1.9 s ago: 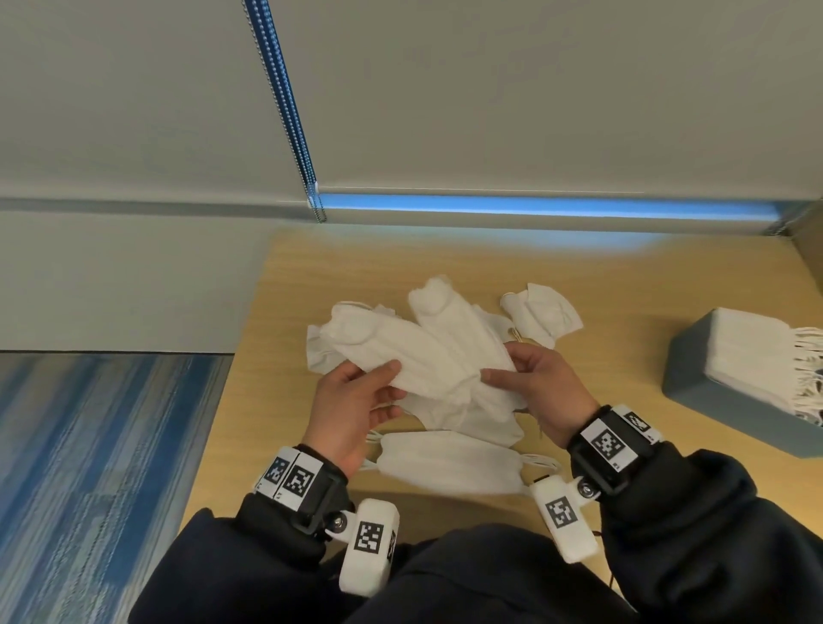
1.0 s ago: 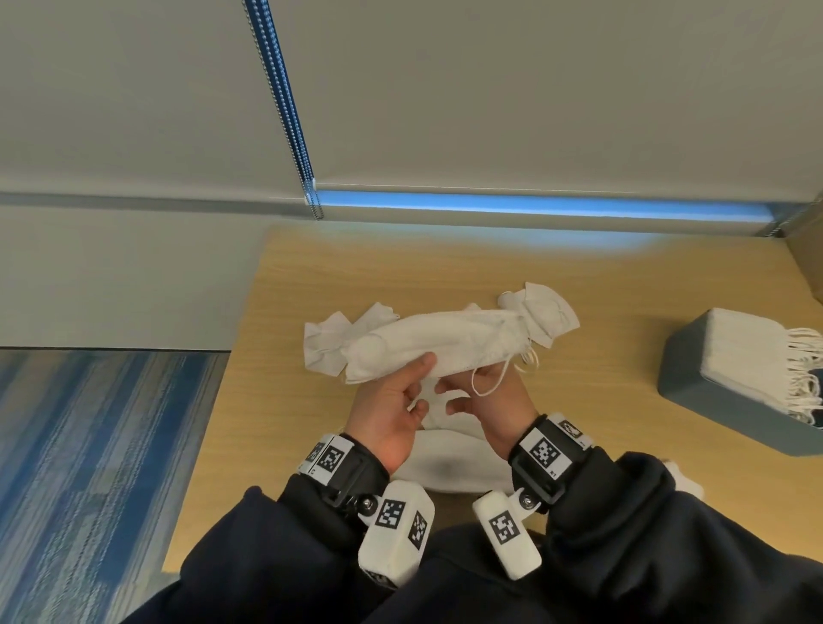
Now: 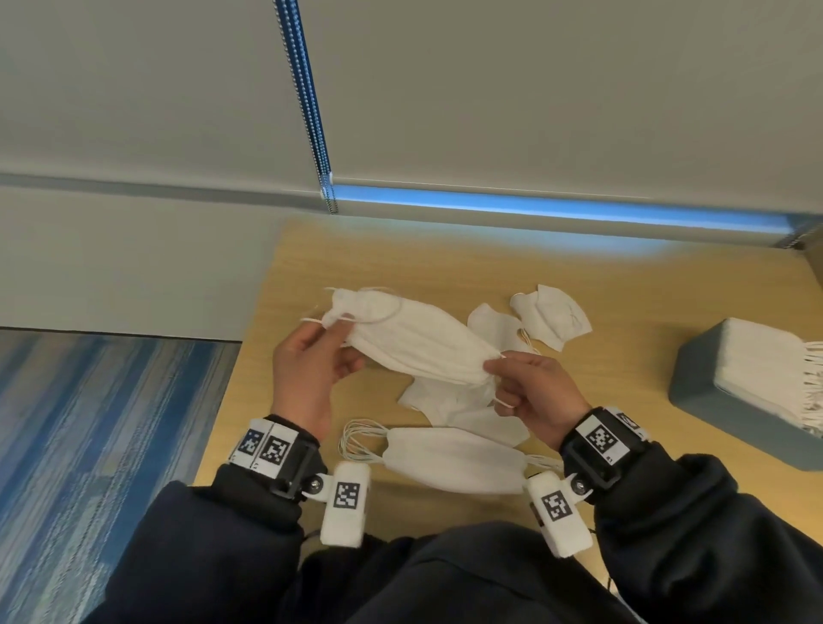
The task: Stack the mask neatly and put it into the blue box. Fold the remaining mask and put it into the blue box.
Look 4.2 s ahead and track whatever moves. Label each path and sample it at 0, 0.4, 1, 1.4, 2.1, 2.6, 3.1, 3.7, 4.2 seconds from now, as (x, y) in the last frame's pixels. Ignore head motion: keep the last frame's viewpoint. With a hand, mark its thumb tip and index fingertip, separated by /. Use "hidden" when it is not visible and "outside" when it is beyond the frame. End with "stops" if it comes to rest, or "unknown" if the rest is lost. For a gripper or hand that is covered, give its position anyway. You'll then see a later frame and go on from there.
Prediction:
stack of flat white masks: (454, 461) (454, 461) (454, 461) (454, 461) (459, 461) (446, 460) (443, 428) (443, 421) (422, 422)
flat white mask: (414, 337) (438, 357) (454, 383) (458, 455) hidden hidden hidden hidden hidden
left hand: (348, 321)/(350, 315) (342, 326)/(355, 326) (331, 342)/(312, 343) (346, 421)/(333, 424) (412, 469)/(420, 412) (394, 478)/(391, 453) (411, 435)/(420, 402) (437, 438)/(438, 397) (426, 432)/(433, 400)
right hand: (487, 369)/(517, 377) (505, 383)/(521, 388) (581, 374)/(602, 378) (577, 466)/(570, 458) (505, 470)/(513, 427) (486, 498)/(476, 435) (469, 469)/(470, 408) (458, 435)/(455, 408) (528, 372)/(534, 387)

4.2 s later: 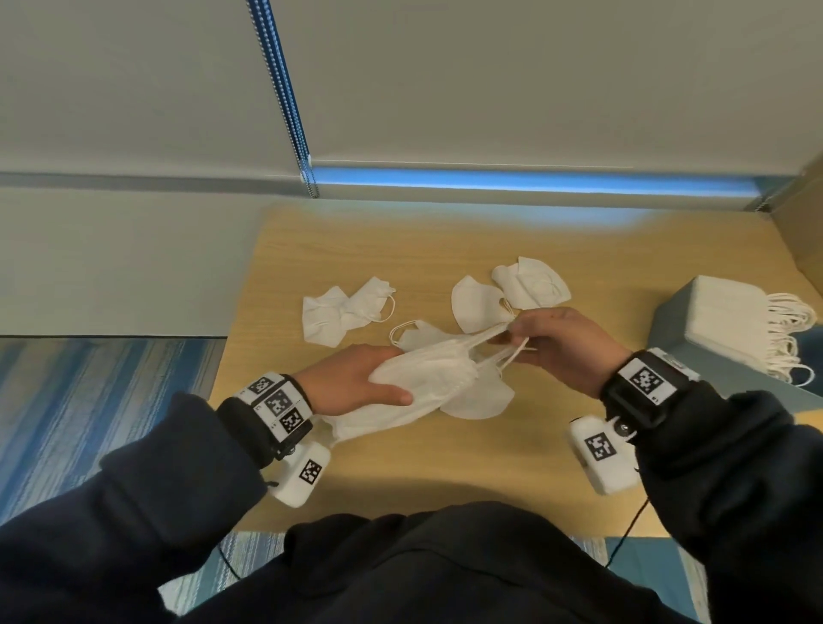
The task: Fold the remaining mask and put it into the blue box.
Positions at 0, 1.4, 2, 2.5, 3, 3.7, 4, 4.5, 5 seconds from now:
stack of flat white masks: (409, 385) (451, 331) (461, 295) (478, 330) (601, 301) (702, 296) (748, 330) (776, 328) (665, 275)
blue box of masks: (738, 340) (738, 340) (738, 340) (738, 340) (738, 340) (738, 340) (738, 340) (738, 340) (692, 346)
left hand: (414, 395)/(419, 366) (463, 308)/(474, 294) (470, 280)/(466, 248) (487, 314)/(493, 314) (459, 343)/(467, 345) (609, 323)/(640, 326) (719, 347)/(708, 332) (765, 357)/(743, 338) (663, 311)/(649, 277)
right hand: (507, 331)/(513, 345) (466, 344)/(449, 298) (583, 194)/(548, 191) (492, 267)/(490, 248) (642, 258)/(663, 247) (710, 266)/(730, 236) (764, 283)/(771, 262) (789, 271)/(767, 253) (720, 349)/(739, 273)

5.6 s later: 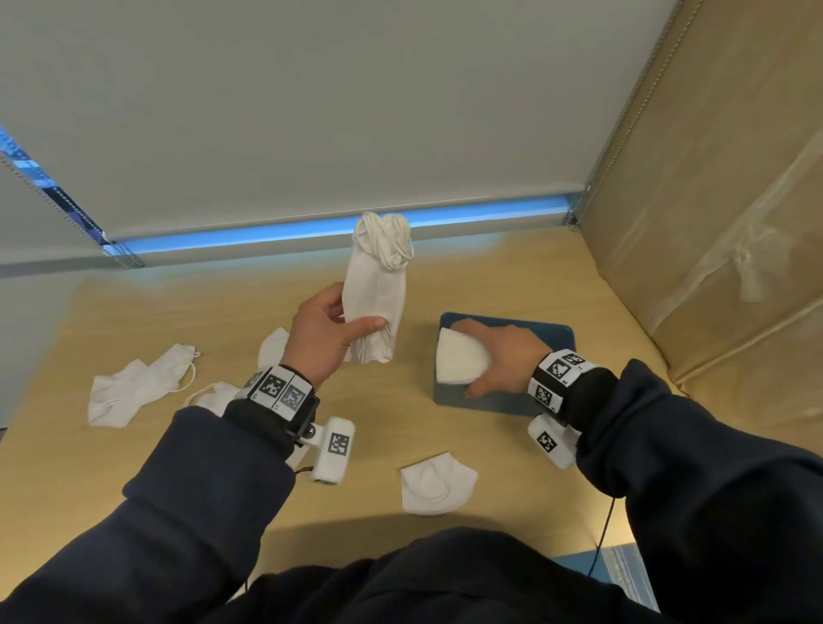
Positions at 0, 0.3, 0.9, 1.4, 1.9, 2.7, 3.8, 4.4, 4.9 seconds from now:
stack of flat white masks: (375, 288) (413, 286) (429, 316) (447, 326) (455, 354) hidden hidden hidden hidden
blue box of masks: (504, 364) (459, 381) (455, 382) (460, 386) (460, 386) (488, 330) stops
folded white mask: (438, 484) (438, 484) (438, 484) (438, 484) (438, 484) (438, 484) (374, 429) (331, 390) (305, 409)
left hand: (384, 321)/(371, 288) (416, 317)/(404, 284) (421, 339)/(419, 321) (431, 350)/(430, 330) (410, 357)/(429, 362) (412, 318)/(422, 330) (206, 413)/(214, 421) (209, 415)/(213, 421) (212, 422)/(224, 415)
right hand: (467, 397)/(453, 329) (426, 422)/(404, 360) (429, 430)/(399, 351) (464, 320)/(454, 300) (486, 349)/(478, 349) (549, 302)/(534, 312) (375, 431)/(377, 408) (298, 382)/(313, 369) (271, 390)/(289, 389)

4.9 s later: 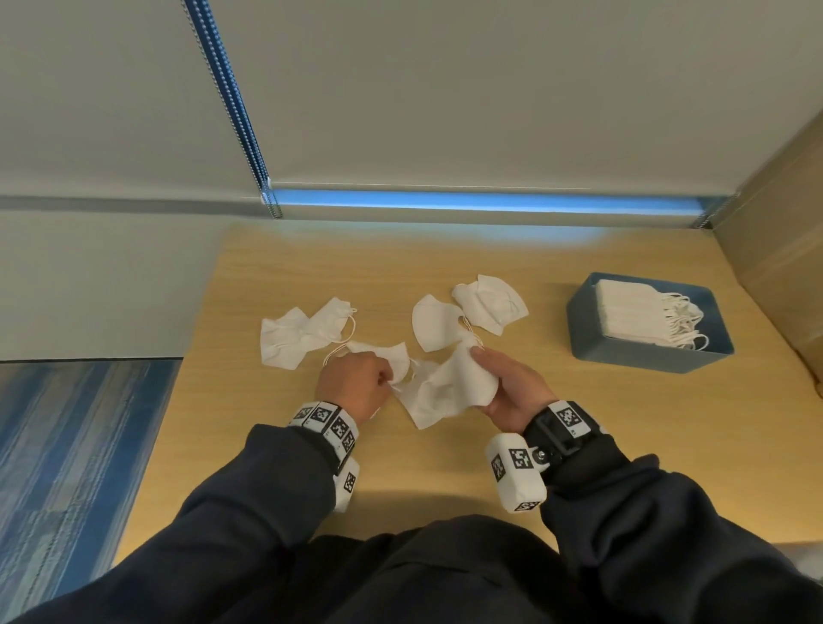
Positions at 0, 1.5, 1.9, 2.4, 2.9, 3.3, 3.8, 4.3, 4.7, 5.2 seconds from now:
folded white mask: (465, 376) (439, 387) (423, 383) (439, 419) (486, 423) (525, 413) (523, 406) (519, 401) stops
folded white mask: (385, 360) (370, 390) (406, 380) (431, 411) (481, 420) (521, 410) (519, 404) (515, 399) stops
left hand: (385, 376)/(391, 371) (369, 382)/(370, 383) (402, 384)/(408, 378) (431, 398)/(430, 364) (476, 390)/(463, 396) (506, 391)/(500, 386) (506, 386)/(499, 380) (501, 398)/(493, 386) (500, 397)/(492, 393) (499, 407)/(470, 393)
right hand: (470, 353)/(466, 355) (444, 371)/(442, 374) (427, 363)/(416, 371) (435, 408)/(429, 386) (497, 400)/(494, 405) (534, 394)/(524, 396) (538, 405)/(531, 395) (536, 401)/(533, 398) (533, 391)/(529, 391) (544, 390)/(542, 389)

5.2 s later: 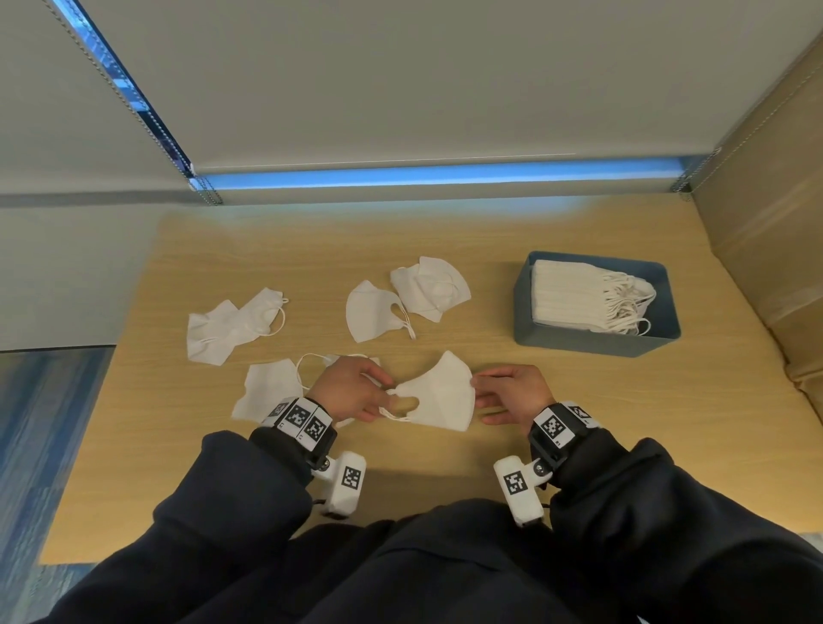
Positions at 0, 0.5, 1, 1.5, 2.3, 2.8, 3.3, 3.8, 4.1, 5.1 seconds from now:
folded white mask: (437, 394) (435, 397) (404, 408) (404, 408) (404, 408) (404, 408) (404, 408) (404, 408) (404, 408) hidden
folded white mask: (435, 392) (434, 396) (404, 408) (404, 408) (404, 408) (404, 408) (404, 408) (404, 408) (404, 408) hidden
folded white mask: hidden (353, 392) (349, 386) (235, 333) (292, 349) (335, 332) (343, 333) (362, 342) (372, 346) (427, 390)
folded white mask: (372, 311) (372, 311) (364, 319) (359, 328) (330, 351) (365, 332) (372, 333) (382, 342) (389, 345) (432, 390)
left hand: (411, 404)/(392, 387) (369, 383)/(360, 372) (358, 379)/(367, 343) (240, 320)/(233, 309) (299, 327)/(299, 314) (270, 371)/(273, 370) (319, 345)/(317, 292) (324, 344)/(334, 338) (352, 342)/(363, 316) (387, 399)/(389, 381)
right hand: (471, 382)/(471, 380) (464, 380)/(463, 377) (352, 302)/(351, 297) (340, 314)/(338, 310) (320, 321)/(328, 323) (369, 309)/(371, 308) (354, 314)/(359, 317) (374, 323)/(374, 322) (374, 337)/(378, 334) (454, 380)/(453, 374)

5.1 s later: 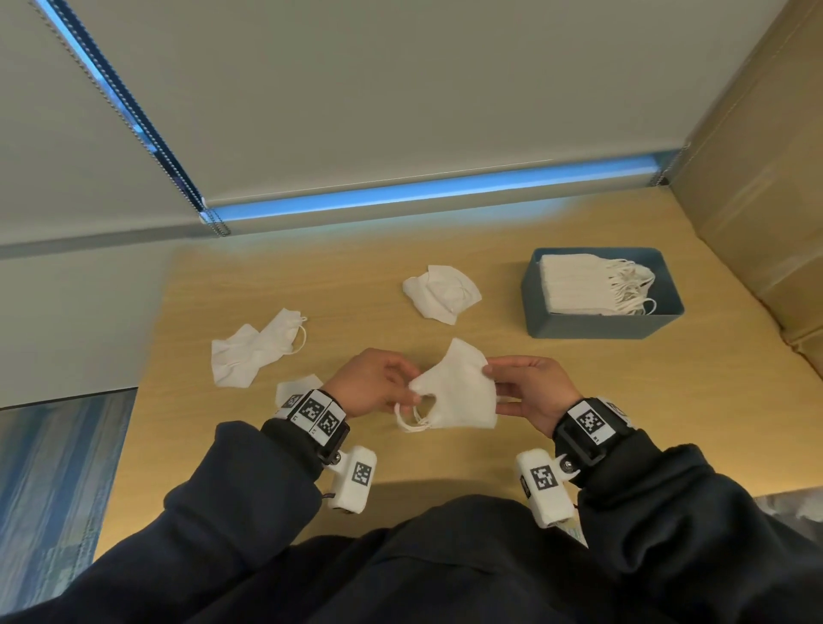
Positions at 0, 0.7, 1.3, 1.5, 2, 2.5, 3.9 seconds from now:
folded white mask: (296, 390) (296, 390) (296, 390) (296, 390) (296, 390) (296, 390) (279, 314)
folded white mask: (449, 291) (449, 291) (449, 291) (449, 291) (449, 291) (449, 291) (383, 343)
left hand: (421, 398)/(420, 381) (422, 391)/(414, 386) (419, 395)/(412, 391) (420, 395)/(414, 391) (440, 385)/(435, 377) (404, 371)/(407, 366) (290, 319)/(284, 315)
right hand: (482, 373)/(480, 368) (492, 381)/(498, 375) (491, 386)/(498, 379) (491, 388)/(499, 380) (491, 379)/(495, 374) (482, 325)/(482, 327) (379, 333)/(389, 334)

